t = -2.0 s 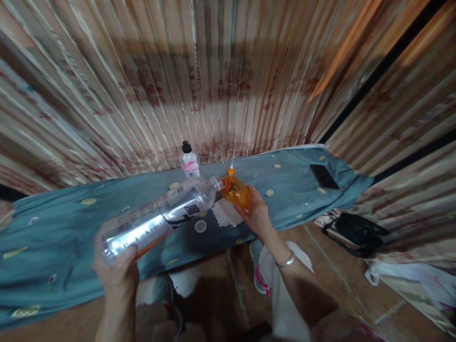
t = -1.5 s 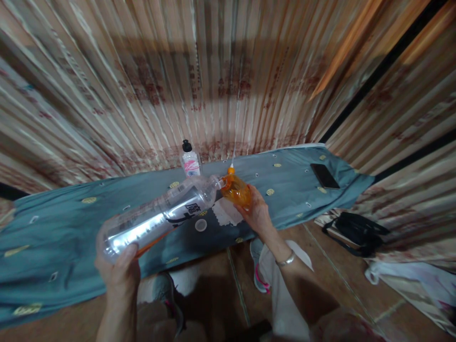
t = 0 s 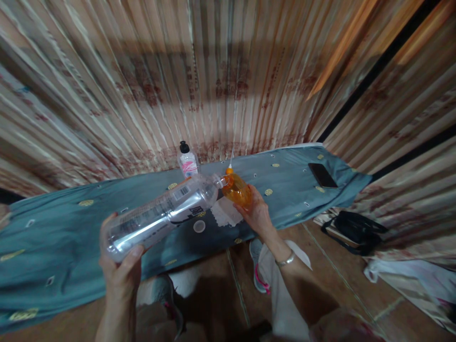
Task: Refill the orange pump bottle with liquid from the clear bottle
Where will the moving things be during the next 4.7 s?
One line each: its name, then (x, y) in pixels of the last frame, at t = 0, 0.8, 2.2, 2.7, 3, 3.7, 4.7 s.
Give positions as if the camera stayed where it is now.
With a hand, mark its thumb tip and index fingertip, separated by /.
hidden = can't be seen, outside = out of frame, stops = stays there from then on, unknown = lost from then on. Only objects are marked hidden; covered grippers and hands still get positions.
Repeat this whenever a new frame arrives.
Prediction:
left hand: (145, 243)/(114, 215) (146, 238)/(115, 215) (142, 235)/(114, 215) (144, 235)/(124, 217) (143, 234)/(124, 218) (147, 232)/(129, 215) (149, 233)/(125, 215)

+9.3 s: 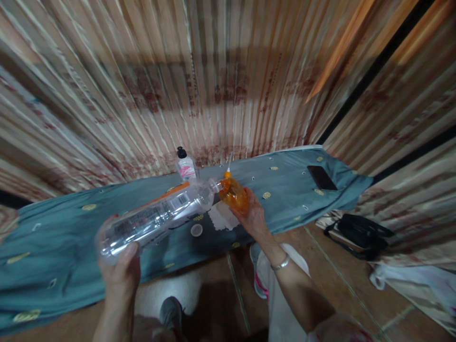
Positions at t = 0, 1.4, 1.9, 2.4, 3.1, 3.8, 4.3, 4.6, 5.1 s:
left hand: (142, 237)/(126, 219) (142, 239)/(126, 221) (144, 237)/(126, 218) (145, 239)/(128, 218) (145, 240)/(119, 215) (147, 242)/(119, 211) (143, 240)/(115, 211) (142, 242)/(110, 211) (140, 246)/(106, 214)

